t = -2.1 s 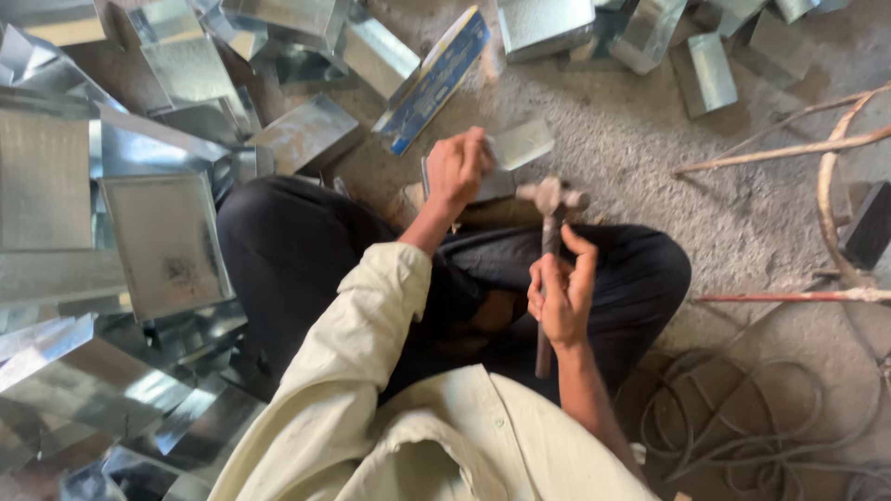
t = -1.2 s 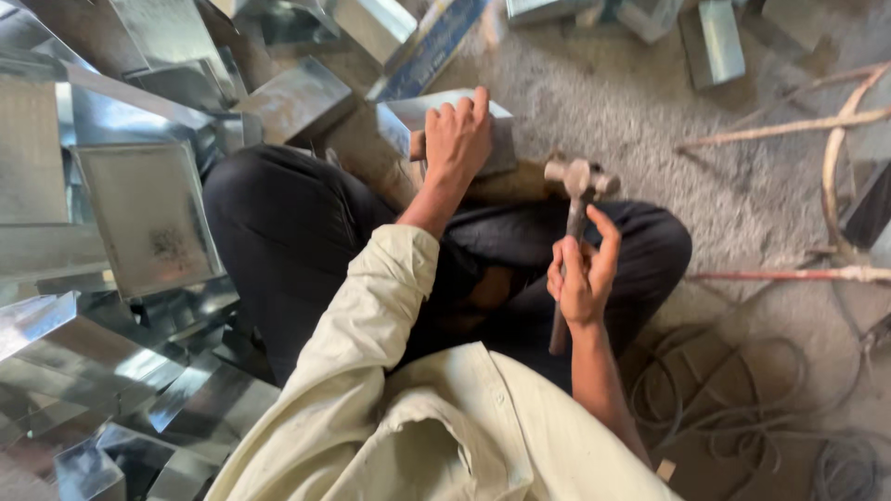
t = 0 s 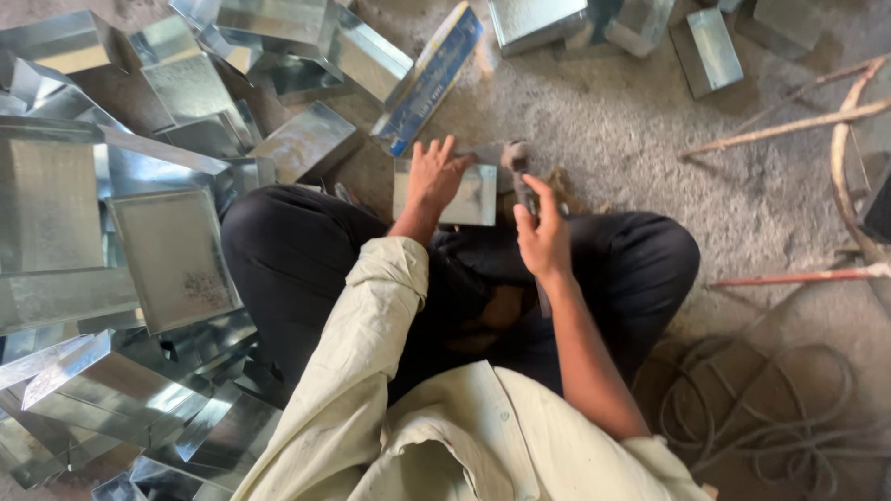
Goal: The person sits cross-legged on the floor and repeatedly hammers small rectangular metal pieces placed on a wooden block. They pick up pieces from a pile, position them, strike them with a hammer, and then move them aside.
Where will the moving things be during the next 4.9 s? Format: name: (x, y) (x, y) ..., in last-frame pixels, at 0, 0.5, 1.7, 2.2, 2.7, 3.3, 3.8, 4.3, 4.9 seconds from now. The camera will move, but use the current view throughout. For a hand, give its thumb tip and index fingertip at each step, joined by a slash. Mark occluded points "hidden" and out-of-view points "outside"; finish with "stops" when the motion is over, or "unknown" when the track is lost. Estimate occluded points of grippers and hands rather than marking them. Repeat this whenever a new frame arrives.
hammer: (523, 195) (608, 173) (513, 133) (511, 154) (545, 175) (559, 186) (518, 197) (665, 227) (529, 210)
small rectangular sheet-metal tray: (445, 192) (449, 161) (497, 141) (491, 144) (449, 162) (445, 140) (440, 143) (442, 186) (445, 176)
left hand: (456, 160)/(473, 149) (480, 156)/(484, 138) (476, 159)/(471, 132) (473, 151)/(468, 126) (476, 141)/(477, 127) (490, 168)/(473, 150) (476, 177)/(466, 169) (479, 148)/(461, 169) (479, 148)/(463, 170)
right hand: (521, 201)/(532, 173) (589, 200)/(618, 168) (506, 177)/(516, 132) (509, 171)/(514, 128) (542, 183)/(552, 153) (554, 207)/(570, 172) (516, 209)/(524, 179) (630, 252)/(675, 227) (527, 228)/(538, 195)

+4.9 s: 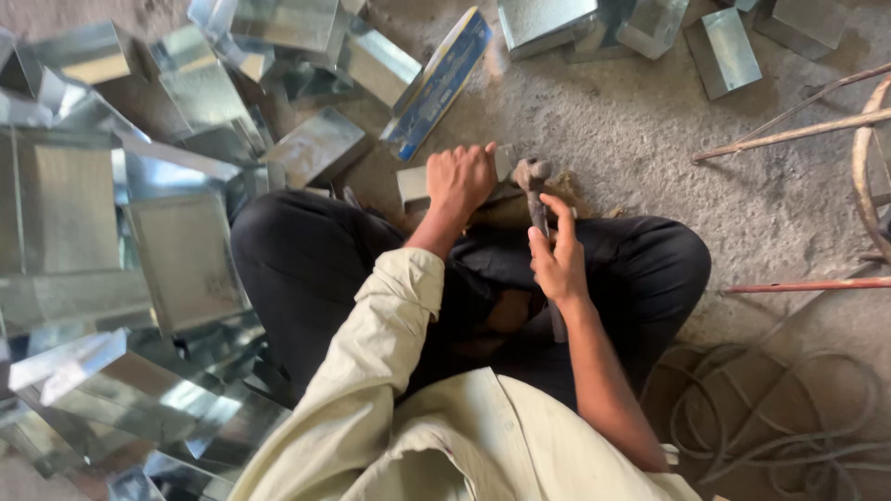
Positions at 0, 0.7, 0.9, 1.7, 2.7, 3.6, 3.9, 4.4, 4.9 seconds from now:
hammer: (537, 213) (554, 210) (506, 210) (608, 207) (532, 217) (533, 220) (535, 220) (532, 207) (533, 212)
small rectangular sheet-metal tray: (454, 178) (493, 158) (501, 149) (464, 177) (470, 173) hidden hidden hidden hidden
small rectangular sheet-metal tray: (285, 24) (285, 24) (285, 24) (285, 24) (285, 24) (285, 24) (297, 24) (365, 63) (464, 191)
left hand: (488, 150)/(473, 172) (461, 146)/(468, 169) (465, 140)/(471, 164) (504, 153)/(479, 173) (442, 163)/(429, 137) (409, 101)/(393, 32) (309, 87)/(299, 31) (382, 79)/(385, 62) (501, 203)/(500, 198)
right hand: (535, 231)/(547, 198) (538, 249)/(567, 206) (508, 239)/(516, 197) (582, 244)/(622, 211) (524, 225)/(536, 201) (520, 232)/(537, 203) (521, 235)/(540, 205) (518, 220)/(539, 192) (538, 206)/(539, 194)

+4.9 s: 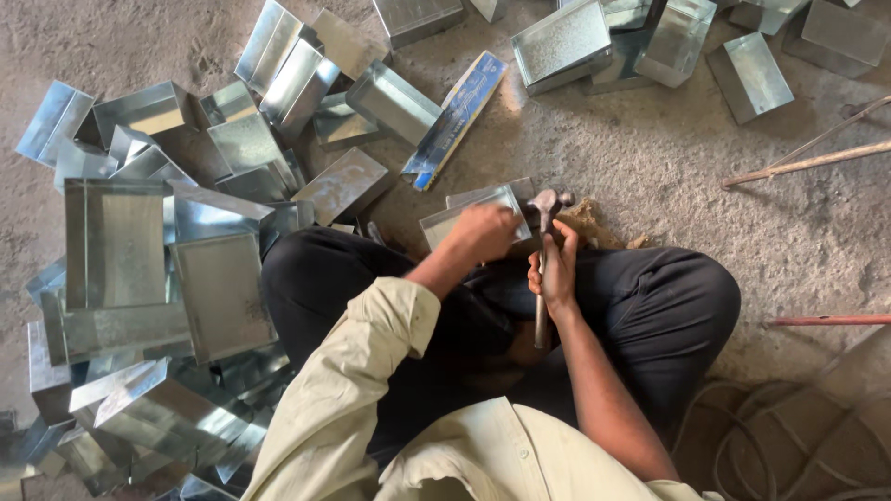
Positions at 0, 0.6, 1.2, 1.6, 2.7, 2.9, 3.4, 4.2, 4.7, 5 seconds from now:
hammer: (544, 241) (542, 219) (608, 217) (575, 211) (522, 201) (585, 188) (575, 211) (566, 225) (572, 224) (583, 230)
small rectangular sheet-metal tray: (473, 223) (469, 226) (469, 205) (468, 202) (508, 186) (469, 203) (467, 201) (464, 177) (466, 187) (464, 198)
left hand: (512, 233)/(512, 228) (464, 210)/(494, 189) (488, 199)/(492, 181) (487, 200)/(489, 187) (489, 202)/(487, 177) (491, 195)/(493, 180) (486, 196)/(488, 186) (497, 214)/(485, 202) (497, 190)/(485, 192) (493, 173)/(480, 190)
right hand: (548, 235)/(550, 223) (536, 240)/(551, 213) (589, 251)/(620, 219) (568, 231)/(581, 201) (522, 230)/(531, 187) (579, 220)/(600, 177) (569, 235)/(583, 206) (558, 250)/(577, 221) (565, 258)/(584, 220) (566, 253)/(589, 226)

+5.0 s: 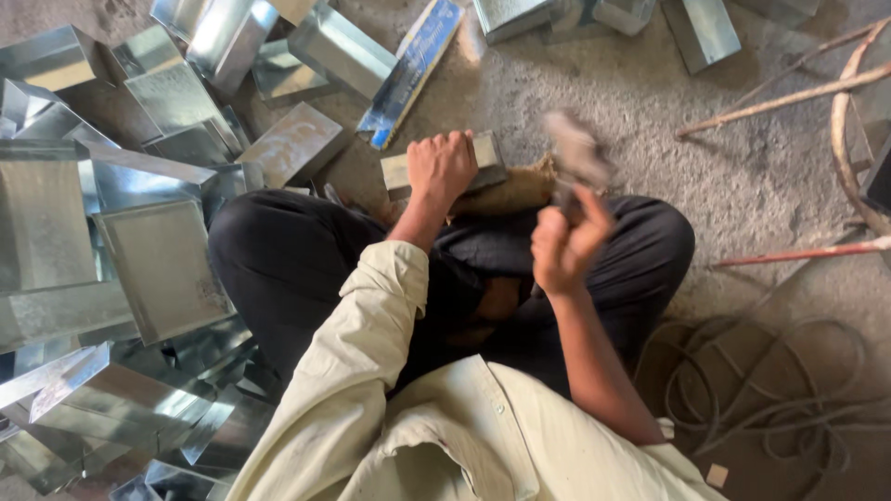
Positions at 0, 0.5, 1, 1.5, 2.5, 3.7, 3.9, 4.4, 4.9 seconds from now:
hammer: (568, 188) (523, 186) (554, 182) (569, 180) (524, 219) (536, 190) (530, 172) (526, 171) (491, 133)
small rectangular sheet-metal tray: (440, 163) (437, 168) (439, 167) (438, 163) (423, 175) (431, 162) (434, 164) (477, 148) (481, 137)
left hand: (469, 135)/(456, 154) (469, 139)/(457, 161) (470, 140)/(458, 159) (469, 137)/(458, 158) (432, 162)/(460, 131) (456, 162)/(465, 139) (458, 162)/(461, 145) (454, 166)/(443, 133) (459, 164)/(443, 128)
right hand: (551, 213)/(574, 183) (532, 204)/(541, 169) (550, 206)/(564, 171) (551, 210)/(570, 178) (514, 232)/(528, 201) (529, 218)/(550, 181) (518, 200)/(533, 163) (519, 215)/(546, 167) (480, 179)/(493, 128)

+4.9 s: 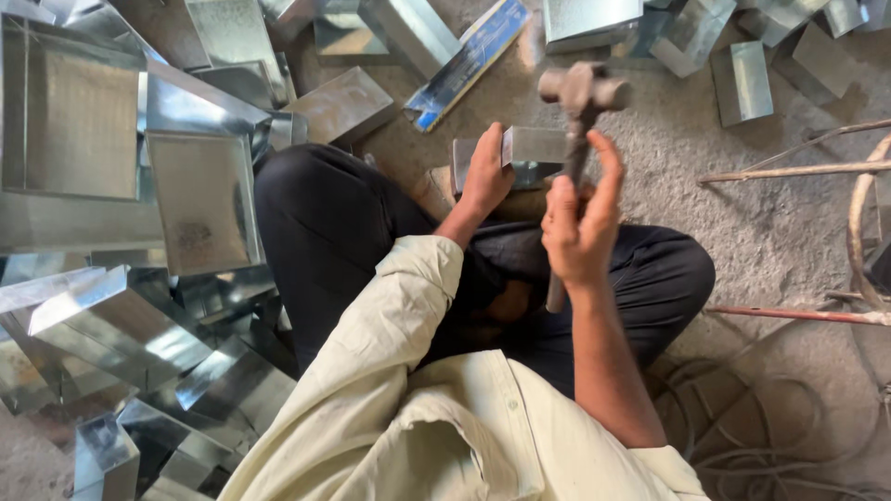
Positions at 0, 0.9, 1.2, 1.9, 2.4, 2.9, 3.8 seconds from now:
hammer: (576, 146) (665, 196) (607, 195) (704, 259) (610, 212) (605, 218) (549, 219)
small rectangular sheet-metal tray: (533, 147) (480, 147) (476, 149) (476, 175) (469, 172) (530, 146) (534, 159)
left hand: (505, 169)/(499, 131) (521, 181)/(505, 158) (508, 196)/(500, 168) (519, 149)/(493, 168) (514, 142)/(489, 158) (499, 136)/(507, 151) (505, 139)/(503, 167)
right hand: (554, 187)/(579, 141) (638, 229)/(684, 194) (584, 227)/(612, 198) (658, 273)/(708, 262) (590, 234)/(619, 199) (589, 250)/(620, 214) (543, 245)/(557, 208)

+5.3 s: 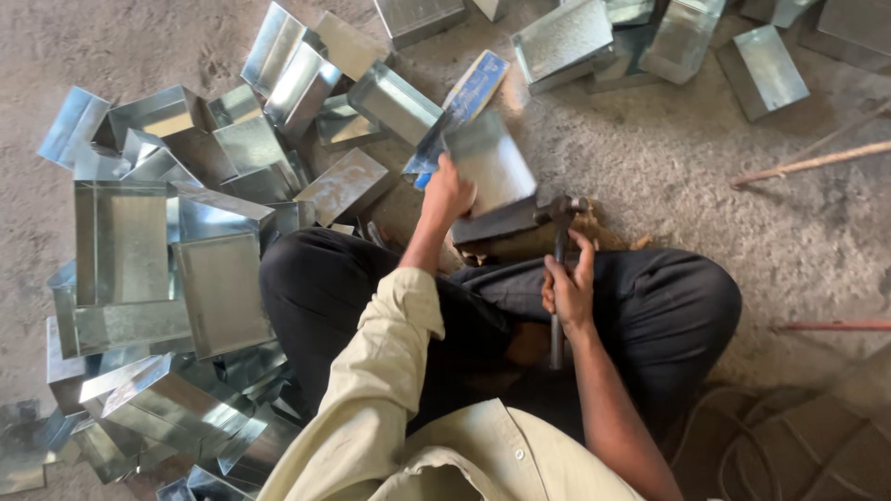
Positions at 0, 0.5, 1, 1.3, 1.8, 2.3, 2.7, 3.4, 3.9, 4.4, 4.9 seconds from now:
hammer: (561, 248) (543, 252) (552, 255) (548, 247) (536, 228) (574, 220) (553, 211) (541, 201) (504, 184) (561, 199) (576, 218)
small rectangular sheet-metal tray: (395, 103) (402, 100) (453, 136) (475, 216) (467, 225) (464, 201) (465, 203) (512, 181) (511, 174) (470, 201) (470, 178)
left hand: (468, 180)/(445, 155) (404, 97)/(355, 102) (428, 119)/(421, 91) (462, 187)/(476, 168) (473, 203)/(499, 183) (489, 194)/(491, 180) (490, 189)/(488, 185) (485, 195)/(479, 168) (490, 191)/(482, 163) (498, 184)/(497, 178) (504, 218)/(485, 195)
right hand: (548, 258)/(565, 232) (530, 269)/(548, 237) (535, 266)/(556, 236) (532, 259)/(555, 224) (528, 249)/(545, 214) (556, 258)/(590, 221) (546, 229)/(566, 188) (532, 246)/(561, 192) (499, 223)/(511, 172) (550, 227)/(579, 176) (561, 253)/(586, 217)

